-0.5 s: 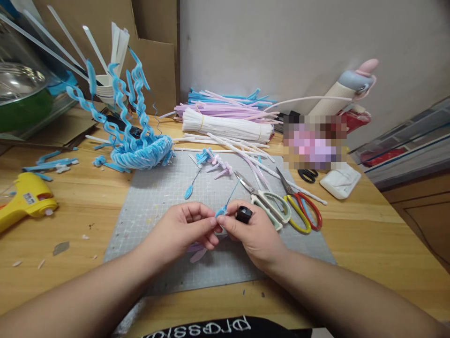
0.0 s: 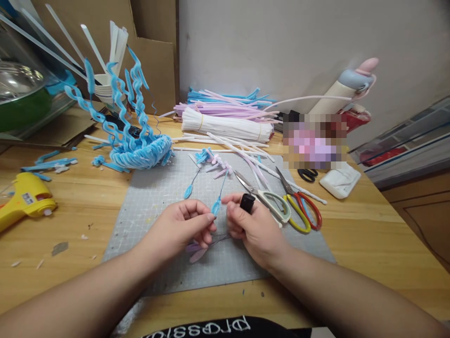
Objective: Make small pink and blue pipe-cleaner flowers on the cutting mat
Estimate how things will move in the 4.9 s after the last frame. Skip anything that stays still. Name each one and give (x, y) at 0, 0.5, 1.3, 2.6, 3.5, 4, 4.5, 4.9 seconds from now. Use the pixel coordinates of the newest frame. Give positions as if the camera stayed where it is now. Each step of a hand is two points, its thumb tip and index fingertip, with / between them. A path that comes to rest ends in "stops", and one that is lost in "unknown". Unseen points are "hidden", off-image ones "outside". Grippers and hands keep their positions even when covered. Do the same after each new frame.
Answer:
black lighter: (247, 204) (238, 220) (234, 213) (238, 215) (245, 216) (236, 213) (241, 209) (242, 207)
blue pipe-cleaner petal on wire stem: (216, 207) (213, 215) (217, 221) (219, 218) (225, 218) (220, 220) stops
left hand: (222, 216)/(210, 223) (226, 220)/(211, 221) (220, 214)/(211, 220) (206, 212)/(210, 216) (215, 216)/(213, 205) (212, 220)/(213, 222) (216, 223)/(216, 227) (214, 222)/(215, 221)
right hand: (225, 205)/(227, 204) (212, 229)/(221, 229) (215, 222)/(223, 227) (220, 220)/(229, 225) (222, 219)/(224, 222) (218, 220)/(222, 225) (220, 221)/(227, 226) (221, 218)/(228, 223)

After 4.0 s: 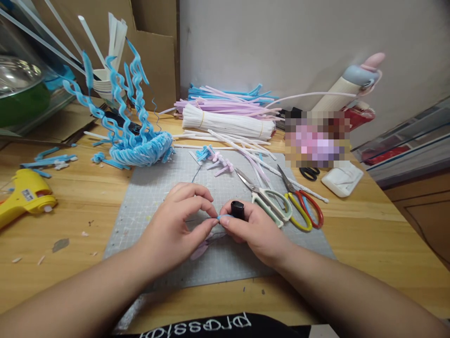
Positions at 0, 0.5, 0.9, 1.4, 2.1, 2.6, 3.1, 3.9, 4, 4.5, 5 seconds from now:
black lighter: (238, 210) (242, 207) (243, 205) (249, 201) (242, 202) (237, 196) (240, 193) (233, 197) (233, 196) (231, 198) (244, 202)
blue pipe-cleaner petal on wire stem: (221, 218) (222, 222) (222, 219) (229, 201) (208, 200) (203, 194) (206, 198) (207, 198) (206, 197) (202, 192) (205, 198)
left hand: (213, 218)/(214, 219) (217, 220)/(217, 225) (215, 220)/(216, 218) (184, 181)/(187, 182) (214, 205)/(209, 204) (206, 197)/(202, 198) (210, 201)/(202, 202) (211, 202)/(203, 203) (209, 200)/(201, 202) (204, 191)/(199, 193) (209, 201)/(201, 198)
right hand: (218, 218)/(223, 223) (221, 218)/(228, 224) (222, 216)/(229, 221) (230, 202)/(235, 207) (247, 188)/(230, 199) (234, 197)/(238, 192) (237, 195)/(252, 195) (230, 198)/(246, 199) (230, 195)/(244, 201) (229, 196)/(240, 202) (238, 194)/(250, 203)

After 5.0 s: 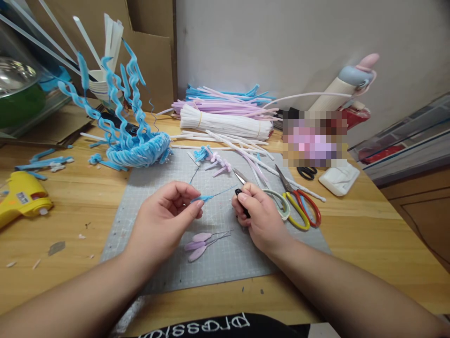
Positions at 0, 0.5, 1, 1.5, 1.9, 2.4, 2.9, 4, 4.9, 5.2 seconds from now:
black lighter: (242, 202) (240, 200) (228, 201) (231, 208) (227, 209) (226, 205) (232, 200) (232, 199) (228, 196) (228, 196)
blue pipe-cleaner petal on wire stem: (202, 199) (203, 199) (206, 201) (206, 201) (208, 201) (197, 190) (194, 189) (180, 180) (177, 186) (177, 186)
blue pipe-cleaner petal on wire stem: (187, 188) (187, 188) (187, 188) (187, 188) (187, 188) (187, 188) (187, 188) (187, 188) (220, 216) (217, 216)
left hand: (206, 202)/(198, 199) (206, 202)/(198, 199) (208, 204)/(200, 201) (209, 204)/(200, 201) (206, 206)/(202, 206) (196, 187)/(189, 186) (194, 189)/(187, 191) (180, 177)/(172, 182) (223, 220)/(213, 223) (222, 218)/(214, 223)
right hand: (236, 195)/(248, 203) (234, 195)/(248, 202) (225, 203)/(239, 208) (225, 203)/(238, 209) (221, 205)/(235, 211) (225, 210)/(223, 202) (233, 204)/(232, 201) (232, 202)/(229, 207) (223, 213)/(222, 214) (222, 216)/(224, 215)

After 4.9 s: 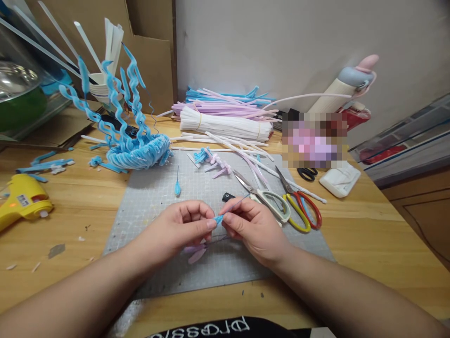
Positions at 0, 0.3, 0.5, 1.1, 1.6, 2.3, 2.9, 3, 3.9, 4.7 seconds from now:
blue pipe-cleaner petal on wire stem: (177, 189) (177, 189) (177, 189) (177, 189) (177, 189) (177, 189) (177, 189) (177, 189) (203, 204) (208, 213)
blue pipe-cleaner petal on wire stem: (219, 220) (217, 219) (202, 216) (194, 214) (192, 212) (210, 218) (205, 214) (205, 214) (185, 230) hidden
left hand: (222, 223)/(213, 226) (221, 221)/(213, 225) (216, 219)/(207, 222) (215, 214)/(206, 220) (214, 213)/(203, 223) (217, 216)/(210, 223) (212, 216)/(202, 222) (211, 211)/(202, 221) (205, 206)/(197, 210) (210, 214)/(202, 219)
right hand: (222, 216)/(221, 216) (221, 219)/(223, 218) (220, 221)/(223, 220) (222, 218)/(218, 219) (220, 220)/(218, 224) (222, 215)/(220, 218) (229, 207)/(227, 213) (227, 209)/(226, 214) (234, 206)/(235, 194) (224, 213)/(222, 210)

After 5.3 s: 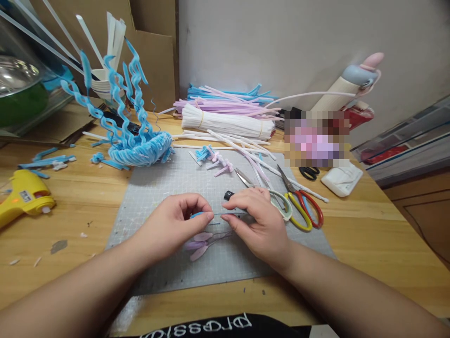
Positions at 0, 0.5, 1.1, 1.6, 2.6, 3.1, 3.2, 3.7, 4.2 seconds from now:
blue pipe-cleaner petal on wire stem: (200, 215) (202, 217) hidden hidden (213, 213) (214, 218) (213, 219) (210, 209) (191, 202)
left hand: (217, 217)/(209, 223) (211, 217)/(210, 223) (212, 223)/(212, 225) (215, 210)/(207, 218) (216, 210)/(206, 218) (217, 211)/(207, 220) (217, 212)/(207, 222) (216, 204)/(207, 203) (207, 205)/(202, 210)
right hand: (224, 213)/(222, 211) (223, 217)/(226, 223) (223, 217)/(221, 218) (229, 207)/(227, 206) (225, 211)/(223, 215) (221, 217)/(218, 219) (220, 220)/(219, 225) (225, 218)/(227, 229) (225, 212)/(220, 216)

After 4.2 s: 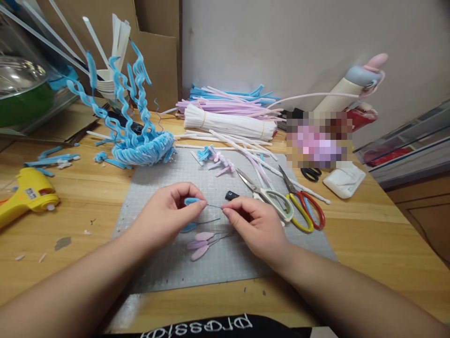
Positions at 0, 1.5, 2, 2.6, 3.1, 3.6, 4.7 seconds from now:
blue pipe-cleaner petal on wire stem: (193, 201) (199, 233) (217, 191) (200, 187) (233, 214) (205, 189) (153, 162)
blue pipe-cleaner petal on wire stem: (188, 227) (194, 235) (217, 194) (191, 190) (212, 221) (189, 199) (142, 177)
bunch of pink pipe-cleaner petals: (200, 245) (181, 248) (225, 176) (201, 169) (246, 210) (208, 176) (150, 150)
left hand: (209, 204)/(203, 209) (194, 191)/(194, 190) (226, 217)/(223, 214) (215, 205)/(211, 208) (235, 235)/(235, 235) (222, 211)/(214, 218) (186, 176)/(178, 184)
right hand: (226, 212)/(222, 215) (217, 232)/(217, 236) (221, 213)/(216, 224) (239, 191)/(211, 199) (238, 194)/(208, 202) (218, 219)/(218, 221) (219, 219)/(221, 226)

